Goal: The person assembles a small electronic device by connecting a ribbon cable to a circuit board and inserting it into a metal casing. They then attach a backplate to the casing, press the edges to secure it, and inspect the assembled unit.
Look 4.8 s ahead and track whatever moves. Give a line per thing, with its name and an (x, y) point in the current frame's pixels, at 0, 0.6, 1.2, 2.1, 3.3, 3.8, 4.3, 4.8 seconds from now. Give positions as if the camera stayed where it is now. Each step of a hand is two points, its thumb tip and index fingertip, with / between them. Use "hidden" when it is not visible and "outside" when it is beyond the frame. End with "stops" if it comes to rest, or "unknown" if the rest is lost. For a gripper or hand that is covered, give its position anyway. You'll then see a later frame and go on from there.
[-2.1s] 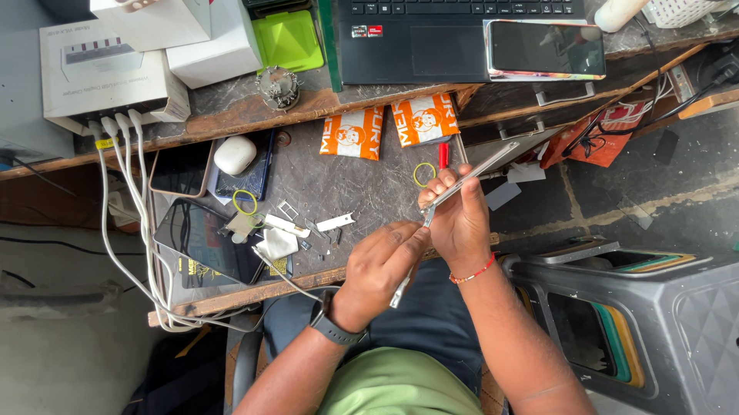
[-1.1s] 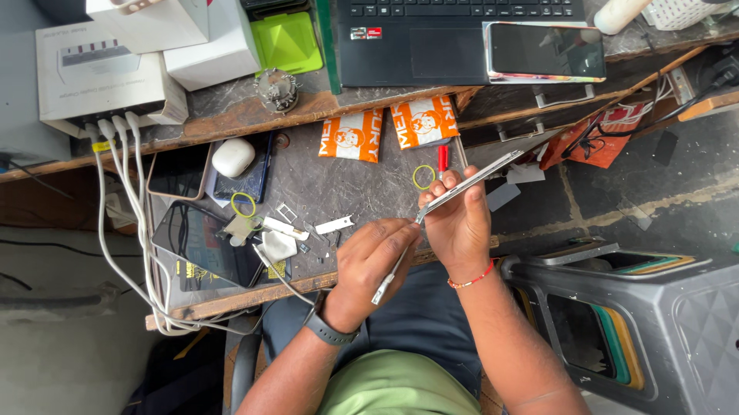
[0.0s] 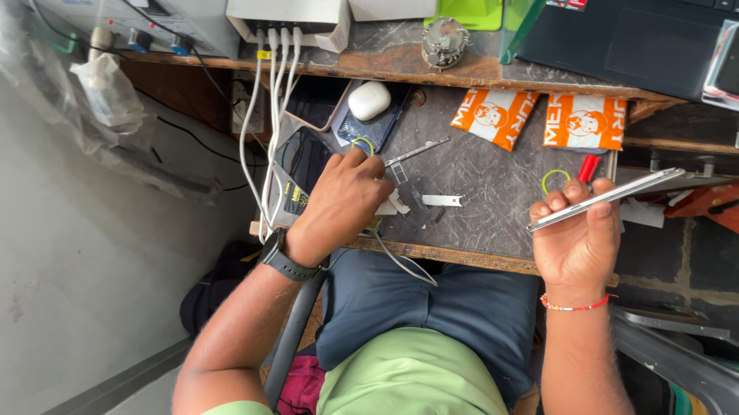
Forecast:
silver metal-backed smartphone: (605, 199) (601, 197) (594, 194) (595, 194) (578, 193) (567, 188) (559, 187) (541, 184)
left hand: (380, 196)/(385, 194) (383, 220)/(385, 212) (383, 189)/(393, 186) (396, 191)/(396, 185) (525, 227)/(527, 213) (507, 204)/(511, 194) (509, 201)/(510, 191) (495, 181)/(492, 177)
right hand: (601, 210)/(598, 195) (595, 207)/(595, 193) (597, 208)/(596, 188) (601, 205)/(595, 187) (549, 206)/(586, 164) (549, 203)/(575, 161) (542, 204)/(572, 157) (527, 205)/(557, 160)

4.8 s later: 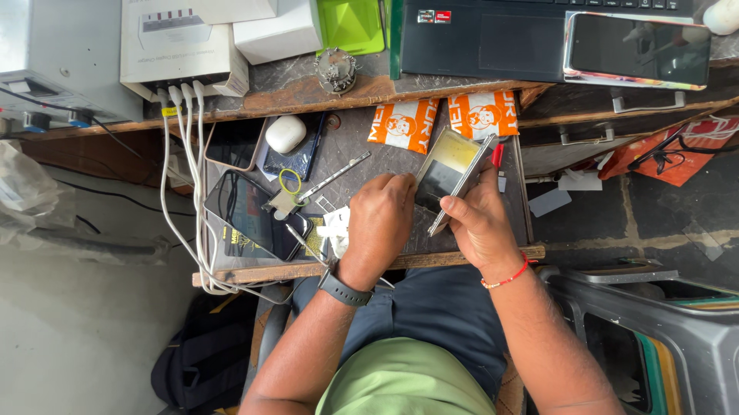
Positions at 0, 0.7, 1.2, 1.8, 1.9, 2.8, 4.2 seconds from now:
left hand: (414, 185)/(411, 182) (415, 181)/(408, 183) (412, 182)/(407, 181) (413, 179)/(407, 177) (413, 178)/(408, 177) (411, 191)/(410, 174) (425, 175)/(422, 171)
right hand: (445, 202)/(467, 153) (445, 221)/(466, 152) (439, 225)/(464, 159) (441, 215)/(463, 160) (439, 215)/(463, 159) (455, 196)/(451, 153) (455, 208)/(469, 153)

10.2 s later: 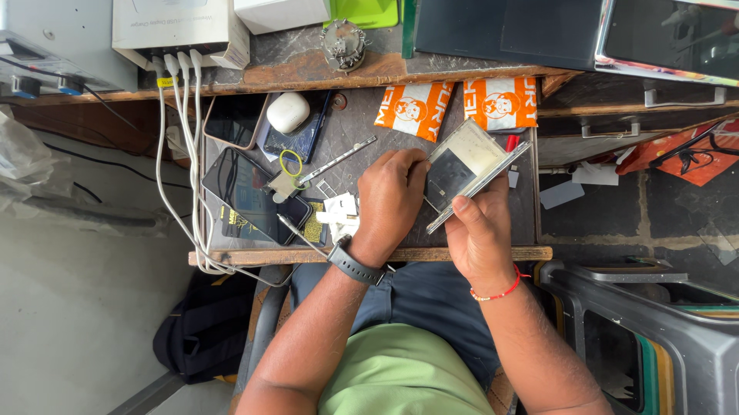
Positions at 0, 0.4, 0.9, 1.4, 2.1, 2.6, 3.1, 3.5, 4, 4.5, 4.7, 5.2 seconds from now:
silver metal-backed smartphone: (472, 172) (472, 173) (470, 172) (468, 172) (468, 179) (479, 177) (483, 184) (483, 176) (463, 193) (452, 196) stops
left hand: (425, 163)/(423, 156) (426, 163)/(424, 154) (427, 167)/(422, 150) (426, 174)/(423, 149) (417, 164)/(434, 152) (413, 165)/(434, 157) (413, 166)/(433, 157) (460, 207)/(453, 184) (421, 199)/(419, 184) stops
right hand: (458, 200)/(480, 147) (456, 202)/(479, 149) (453, 201)/(479, 150) (451, 197)/(480, 150) (444, 187)/(473, 153) (469, 187)/(478, 156) (487, 199)/(482, 158) (478, 191)/(484, 172) (475, 198)/(483, 174) (478, 203)/(481, 193) (481, 204)/(481, 196) (480, 210)/(482, 202)

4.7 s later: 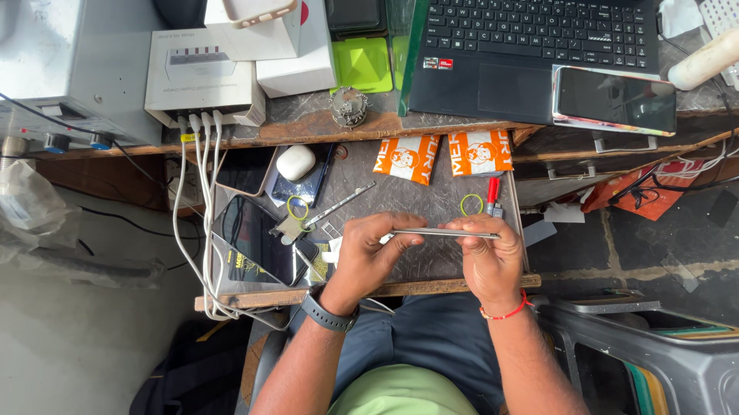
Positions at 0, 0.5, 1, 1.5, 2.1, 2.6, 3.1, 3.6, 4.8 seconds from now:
silver metal-backed smartphone: (443, 233) (442, 235) (433, 236) (435, 230) (433, 237) (433, 224) (472, 215) (442, 237) (444, 237)
white plastic end cover strip: (374, 246) (374, 246) (374, 246) (374, 246) (374, 246) (374, 246) (374, 246) (427, 195) (407, 174)
left hand: (419, 238)/(418, 226) (420, 238)/(416, 226) (388, 210)/(399, 193) (405, 229)/(408, 205) (402, 233)/(403, 226) (414, 227)/(389, 181) (366, 249)/(364, 245) (406, 200)/(406, 192) (412, 183)/(398, 171)
right hand: (467, 239)/(467, 233) (467, 244)/(468, 237) (444, 255)/(450, 247) (459, 240)/(477, 204) (453, 245)/(459, 236) (446, 240)/(440, 212) (466, 222)/(470, 193) (446, 231)/(436, 208) (449, 229)/(440, 204)

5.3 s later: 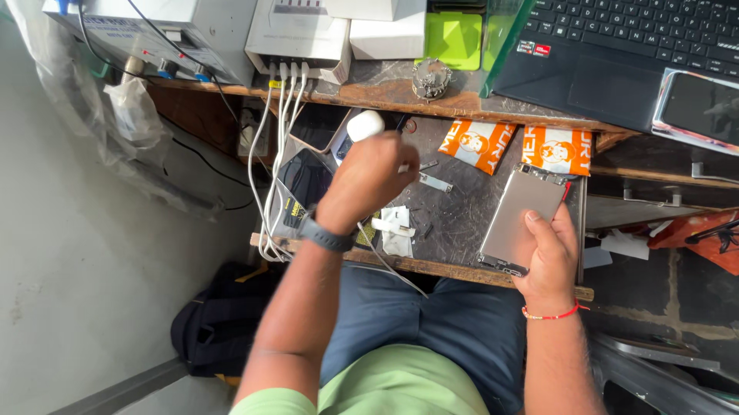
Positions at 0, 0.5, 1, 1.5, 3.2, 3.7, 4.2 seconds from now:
silver metal-backed smartphone: (524, 220) (525, 222) (585, 237) (646, 280) (499, 223) (527, 235) (502, 235)
left hand: (417, 181)/(414, 172) (380, 221)/(380, 206) (357, 175)/(360, 166) (556, 236)/(540, 223) (491, 247)/(487, 230) (495, 263)/(492, 241) (481, 231)/(479, 247)
right hand: (532, 215)/(531, 189) (534, 216)/(532, 188) (600, 241)/(595, 221) (667, 290)/(669, 267) outside (538, 231)/(509, 220) (522, 227)/(493, 206)

